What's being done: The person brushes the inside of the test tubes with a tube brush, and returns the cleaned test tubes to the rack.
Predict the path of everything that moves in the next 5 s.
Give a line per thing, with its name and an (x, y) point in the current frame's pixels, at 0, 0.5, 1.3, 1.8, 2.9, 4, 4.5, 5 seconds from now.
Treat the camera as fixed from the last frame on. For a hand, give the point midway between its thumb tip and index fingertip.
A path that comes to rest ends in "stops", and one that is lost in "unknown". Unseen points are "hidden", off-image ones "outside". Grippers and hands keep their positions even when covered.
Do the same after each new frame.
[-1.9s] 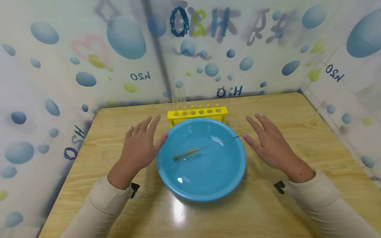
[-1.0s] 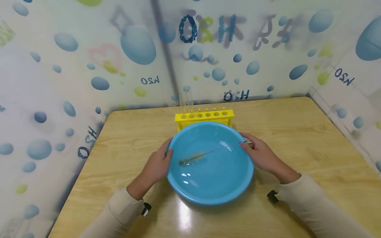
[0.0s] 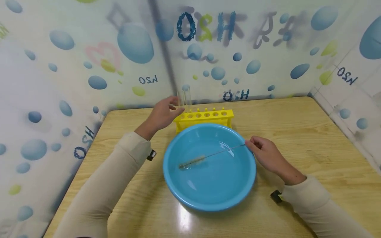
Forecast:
clear glass test tube: (181, 106) (175, 95) (175, 132) (176, 139) (174, 147) (176, 148) (176, 148) (180, 148)
wire test tube brush: (214, 155) (214, 154) (222, 151) (221, 154) (241, 133) (232, 136) (224, 140) (220, 143)
left hand: (179, 104) (172, 94) (178, 133) (183, 141) (184, 145) (185, 146) (185, 147) (190, 149)
right hand: (244, 146) (243, 145) (254, 142) (251, 144) (287, 126) (271, 132) (263, 136) (260, 139)

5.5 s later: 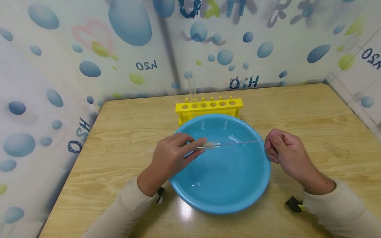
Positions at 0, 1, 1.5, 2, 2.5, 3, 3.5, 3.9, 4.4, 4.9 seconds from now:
wire test tube brush: (223, 145) (197, 152) (194, 152) (200, 149) (204, 149) (208, 147) (210, 144) (210, 146) (204, 148) (205, 146)
right hand: (267, 140) (239, 159) (234, 162) (244, 155) (250, 151) (255, 147) (254, 145) (253, 146) (245, 152) (245, 149)

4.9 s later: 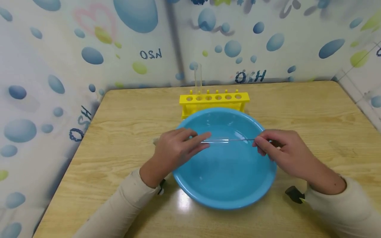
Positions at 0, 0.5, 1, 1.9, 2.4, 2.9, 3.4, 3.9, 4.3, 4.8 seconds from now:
wire test tube brush: (210, 141) (210, 143) (203, 146) (209, 143) (214, 140) (212, 140) (210, 143) (213, 142) (215, 142) (224, 136)
left hand: (206, 143) (206, 144) (208, 145) (208, 144) (206, 141) (206, 142) (207, 144) (206, 142) (205, 142) (199, 139)
right hand: (252, 146) (251, 149) (247, 156) (259, 149) (260, 144) (253, 140) (253, 141) (257, 144) (259, 144) (267, 137)

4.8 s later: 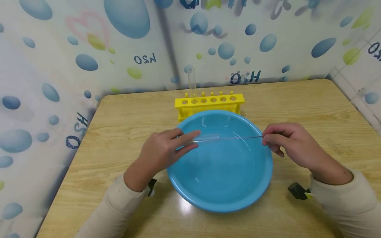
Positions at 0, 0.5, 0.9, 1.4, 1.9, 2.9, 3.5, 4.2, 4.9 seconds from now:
wire test tube brush: (218, 139) (233, 131) (239, 129) (246, 128) (241, 131) (238, 135) stops
right hand: (261, 138) (277, 128) (284, 124) (291, 117) (285, 122) (283, 127) stops

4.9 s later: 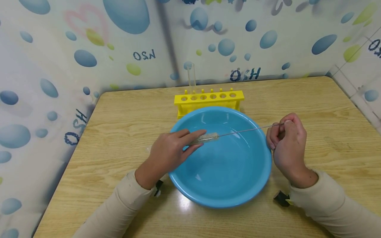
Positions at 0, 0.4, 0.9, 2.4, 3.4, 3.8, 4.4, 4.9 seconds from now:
wire test tube brush: (236, 132) (235, 133) (231, 135) (198, 144) stops
right hand: (280, 124) (280, 125) (273, 128) (240, 144) (243, 148) stops

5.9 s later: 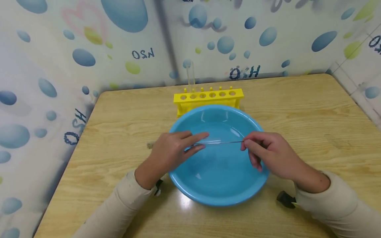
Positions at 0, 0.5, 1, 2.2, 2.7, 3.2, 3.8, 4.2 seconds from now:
wire test tube brush: (197, 143) (197, 144) (198, 144) (200, 144) (201, 143) (204, 141) (209, 140) (212, 138)
right hand: (240, 145) (241, 148) (242, 147) (247, 148) (249, 146) (252, 143) (255, 141) (259, 136)

